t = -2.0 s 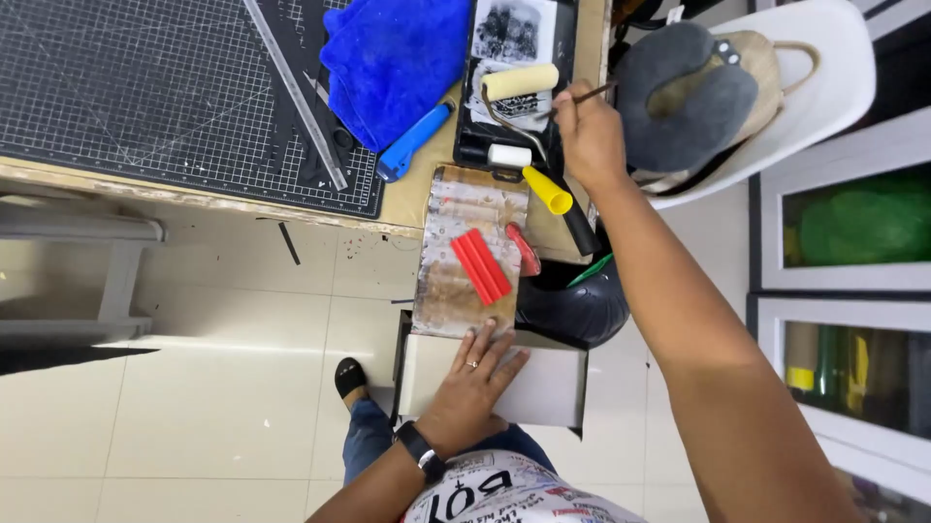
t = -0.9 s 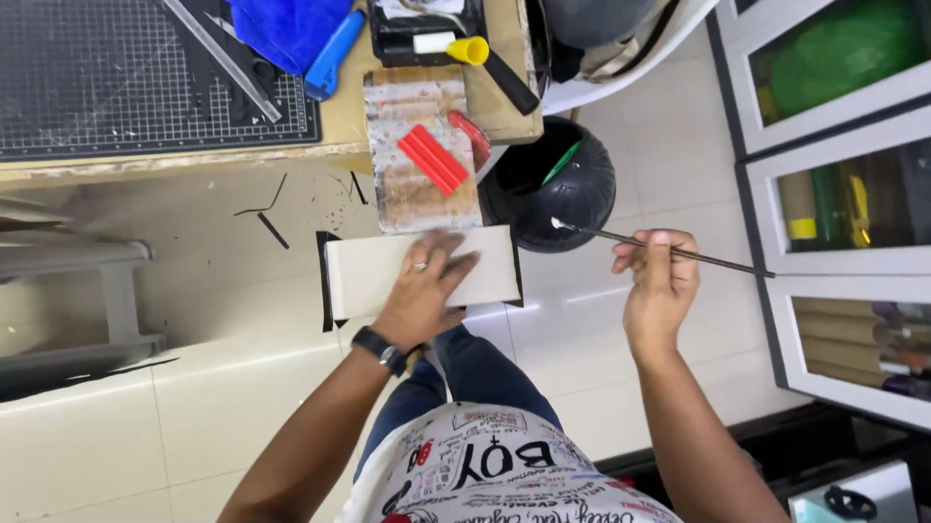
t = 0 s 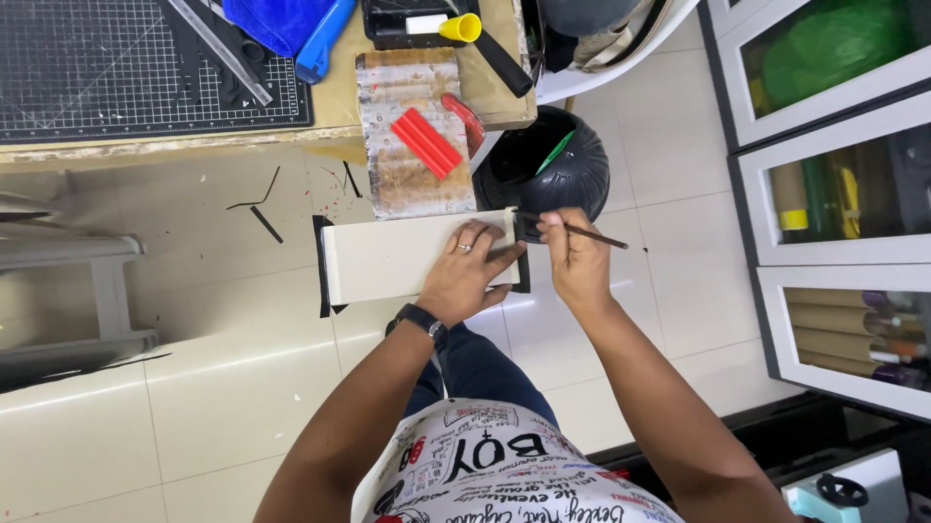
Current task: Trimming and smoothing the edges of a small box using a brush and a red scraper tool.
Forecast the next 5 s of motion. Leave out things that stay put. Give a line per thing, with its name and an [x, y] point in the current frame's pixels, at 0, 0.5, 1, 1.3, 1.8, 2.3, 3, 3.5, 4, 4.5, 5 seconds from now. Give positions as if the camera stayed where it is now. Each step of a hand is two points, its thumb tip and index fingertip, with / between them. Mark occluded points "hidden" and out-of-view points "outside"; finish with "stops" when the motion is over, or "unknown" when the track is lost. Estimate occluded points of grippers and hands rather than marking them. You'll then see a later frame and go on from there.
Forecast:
thin brown-handled brush: [573, 228] [573, 229] [565, 225] [572, 282] [568, 284] [578, 307] [573, 296] [563, 264] [561, 229] stops
left hand: [509, 287]/[521, 248] [508, 286]/[522, 245] [507, 285]/[520, 249] [502, 286]/[500, 244] [500, 287]/[493, 248] stops
right hand: [552, 213]/[542, 221] [552, 213]/[542, 224] [545, 210]/[536, 220] [549, 267]/[544, 278] [544, 266]/[540, 272] [554, 291]/[546, 299] [550, 284]/[543, 295] [538, 248]/[536, 253] [539, 220]/[533, 225] stops

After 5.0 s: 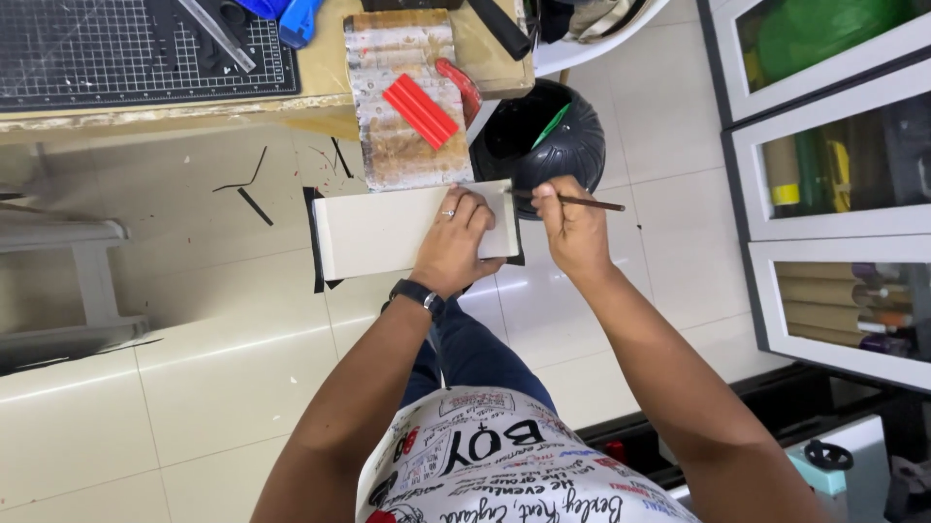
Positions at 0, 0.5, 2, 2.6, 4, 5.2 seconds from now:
thin brown-handled brush: [567, 199] [580, 257] outside outside stops
small white box with black edges: [416, 230] [415, 230] [411, 226] [433, 233] [408, 228] [441, 231]
red plastic scraper: [419, 110] [419, 110] [419, 110] [419, 110] [364, 163] [339, 160]
left hand: [499, 261]/[488, 228] [498, 261]/[486, 229] [472, 265]/[466, 232] [383, 285]/[309, 245] [358, 281]/[356, 234] [363, 273]/[375, 249]
right hand: [545, 186]/[537, 196] [556, 245]/[548, 257] outside outside [343, 161]/[358, 152] [361, 245]/[371, 241]

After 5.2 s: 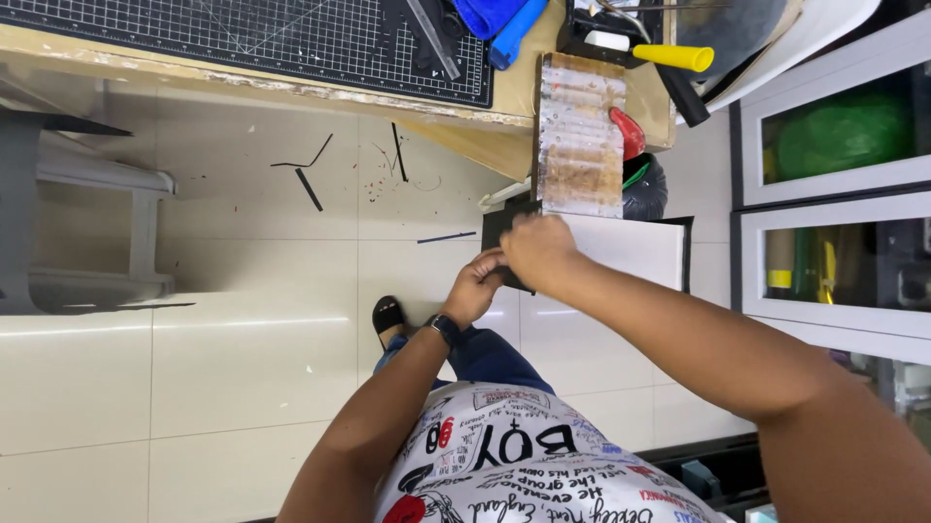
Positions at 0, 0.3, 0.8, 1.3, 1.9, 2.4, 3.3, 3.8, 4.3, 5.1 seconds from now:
small white box with black edges: [589, 254] [589, 252] [601, 251] [611, 250] stops
red plastic scraper: [542, 176] [530, 174] [633, 219] [554, 230] [553, 211] [548, 242] [555, 286] [552, 201] [551, 197] [548, 214]
left hand: [501, 277]/[518, 258] [518, 267]/[521, 254] [542, 249]/[525, 241] [546, 248]/[528, 239] [546, 247]/[526, 239] [548, 272]/[525, 234] [511, 270]/[532, 233] stops
right hand: [513, 253]/[521, 250] [545, 173]/[541, 165] [622, 210]/[630, 210] [555, 244]/[550, 217] [555, 224]/[551, 207] [550, 247]/[541, 236] [561, 284]/[546, 279] [556, 211]/[550, 194] [554, 205]/[549, 194] [553, 220]/[546, 208]

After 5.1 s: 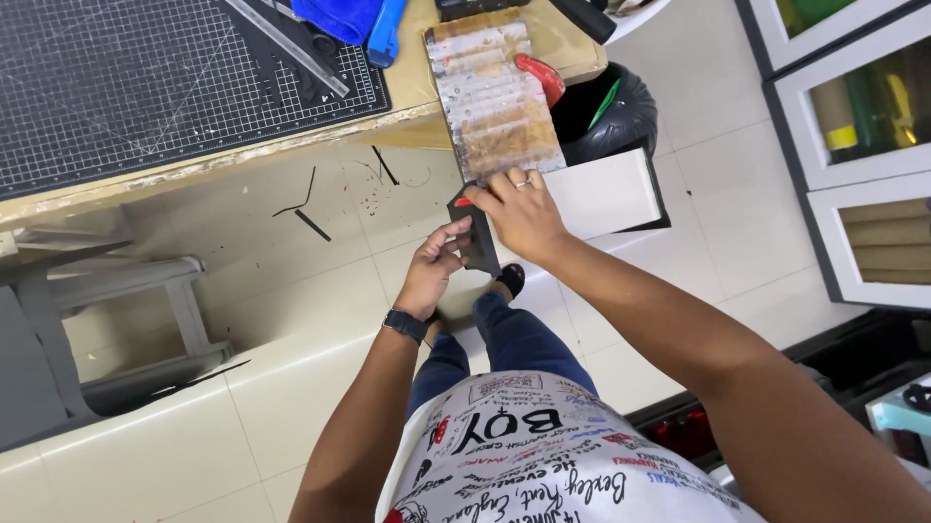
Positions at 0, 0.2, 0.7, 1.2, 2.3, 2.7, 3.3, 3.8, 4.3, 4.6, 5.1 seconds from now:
red plastic scraper: [464, 202] [492, 267] [482, 248] [494, 275] [474, 213] [470, 226] [463, 191] [462, 197] [466, 197] [475, 249] [473, 220]
left hand: [462, 262]/[468, 218] [463, 259]/[470, 217] [463, 256]/[471, 218] [462, 254]/[469, 214] [462, 254]/[468, 216] [463, 262]/[467, 212] [473, 250]/[470, 218] [476, 249]/[469, 219] [467, 259]/[469, 218] stops
right hand: [481, 202]/[469, 193] [510, 263]/[501, 258] [497, 244]/[490, 240] [509, 267]/[497, 267] [491, 217]/[481, 209] [487, 228]/[480, 221] [473, 195]/[475, 188] [475, 199]/[474, 191] [482, 199]/[481, 191] [493, 247]/[485, 240] [490, 216]/[483, 212]

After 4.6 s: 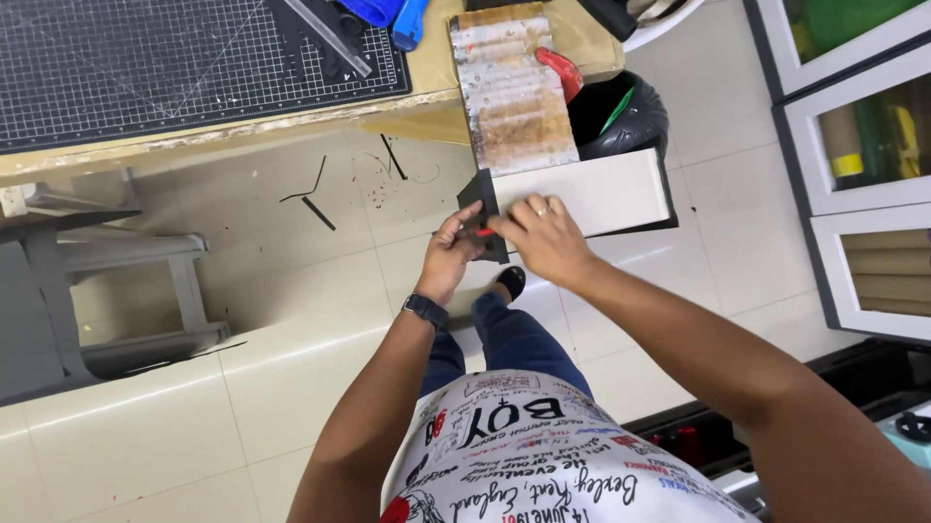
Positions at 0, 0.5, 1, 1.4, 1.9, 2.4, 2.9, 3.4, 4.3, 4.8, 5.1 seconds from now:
small white box with black edges: [572, 199] [573, 199] [577, 198] [578, 197] [580, 192] [586, 199] [508, 219] [495, 219] stops
red plastic scraper: [486, 232] [486, 203] [498, 219] [511, 250] [503, 250] [691, 178] [625, 279] [656, 226] [591, 186] [590, 184] [589, 211]
left hand: [473, 242]/[478, 198] [479, 246]/[484, 200] [479, 249]/[483, 195] [477, 248]/[483, 197] [476, 248]/[482, 198] [523, 242]/[527, 204] [510, 259]/[531, 205] [567, 239]/[604, 204] [576, 237]/[595, 209] [565, 245]/[569, 199] [563, 245]/[564, 200]
right hand: [504, 231]/[496, 225] [503, 200]/[496, 196] [516, 218]/[511, 214] [526, 249]/[524, 245] [517, 245]/[515, 243] [685, 168]/[685, 145] [620, 287]/[600, 217] [647, 230]/[640, 202] [606, 187]/[589, 172] [600, 196]/[589, 170] [602, 219]/[589, 196]

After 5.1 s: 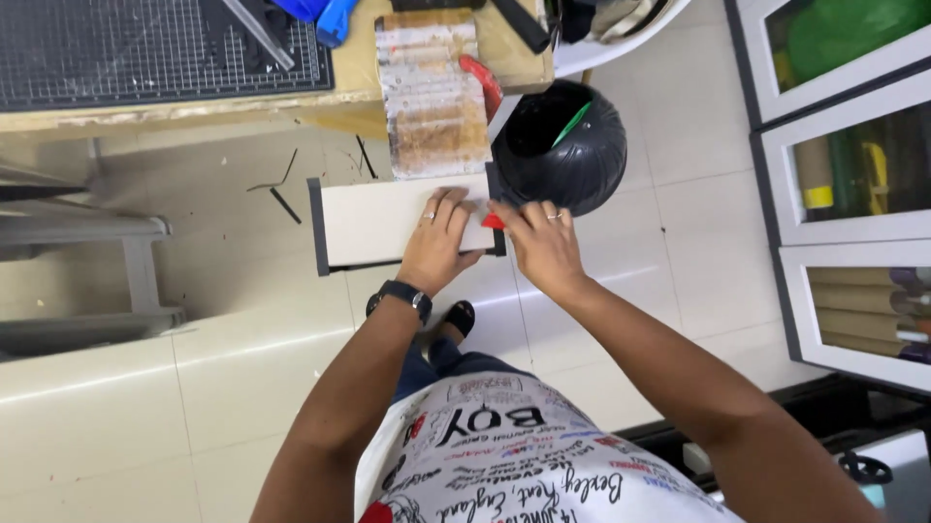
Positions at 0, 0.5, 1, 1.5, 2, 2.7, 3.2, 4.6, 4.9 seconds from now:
red plastic scraper: [493, 221] [490, 241] [496, 226] [486, 214] [485, 173] [483, 168] [481, 169] [489, 167] [494, 208]
right hand: [506, 230]/[493, 206] [503, 247]/[487, 227] [513, 229]/[496, 214] [509, 221]/[489, 205] [500, 177]/[485, 161] [494, 173]/[482, 159] [497, 174]/[483, 156] [502, 172]/[492, 158] [512, 214]/[499, 203]

